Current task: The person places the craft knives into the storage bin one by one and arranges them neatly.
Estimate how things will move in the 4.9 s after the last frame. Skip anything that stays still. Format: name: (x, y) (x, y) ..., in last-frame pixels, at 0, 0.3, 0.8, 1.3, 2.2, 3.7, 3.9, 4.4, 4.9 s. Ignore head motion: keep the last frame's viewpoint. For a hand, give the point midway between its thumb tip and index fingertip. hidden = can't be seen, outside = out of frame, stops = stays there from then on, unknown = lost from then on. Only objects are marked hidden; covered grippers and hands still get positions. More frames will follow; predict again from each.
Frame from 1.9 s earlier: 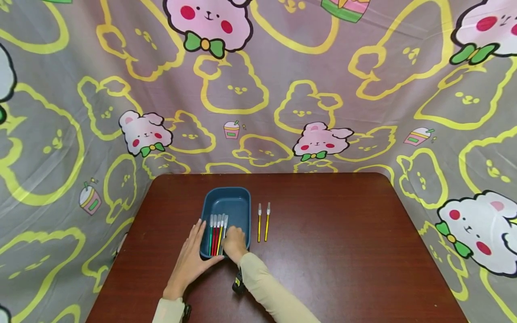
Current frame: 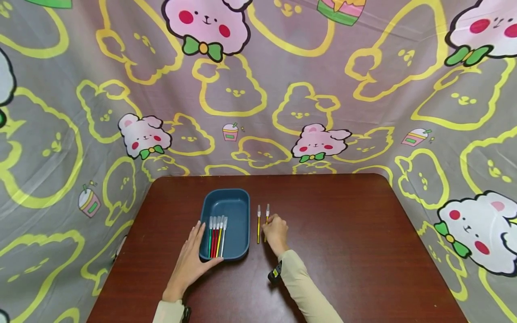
gold craft knife: (267, 223) (266, 223) (267, 224) (268, 224) (257, 216) (227, 229) (227, 233) stops
right hand: (265, 224) (266, 226) (266, 228) (264, 230) (256, 223) (228, 237) stops

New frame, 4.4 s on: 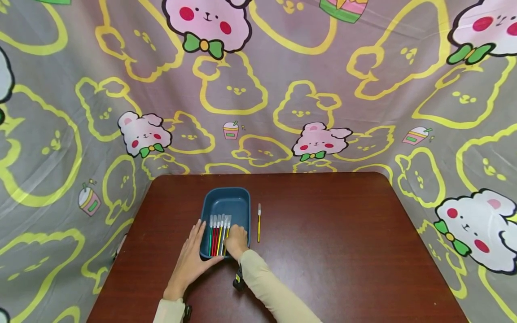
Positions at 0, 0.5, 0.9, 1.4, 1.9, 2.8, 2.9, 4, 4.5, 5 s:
gold craft knife: (258, 223) (258, 223) (258, 223) (258, 223) (259, 223) (260, 220) (260, 218) (248, 214) (241, 218) (235, 221)
right hand: (227, 240) (228, 238) (230, 225) (251, 218) (258, 224) (258, 225) (257, 224) (248, 220) (241, 224) (236, 227)

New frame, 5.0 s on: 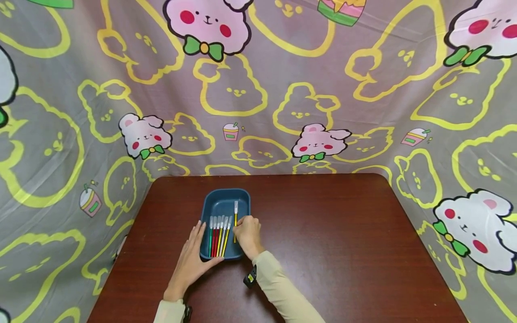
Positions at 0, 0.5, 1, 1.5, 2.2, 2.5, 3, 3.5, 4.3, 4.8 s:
gold craft knife: (235, 222) (233, 223) (232, 228) (231, 231) (230, 236) stops
right hand: (235, 228) (233, 230) (234, 234) (231, 236) (231, 238) (231, 238) (231, 237) (230, 238) (233, 224) (240, 219)

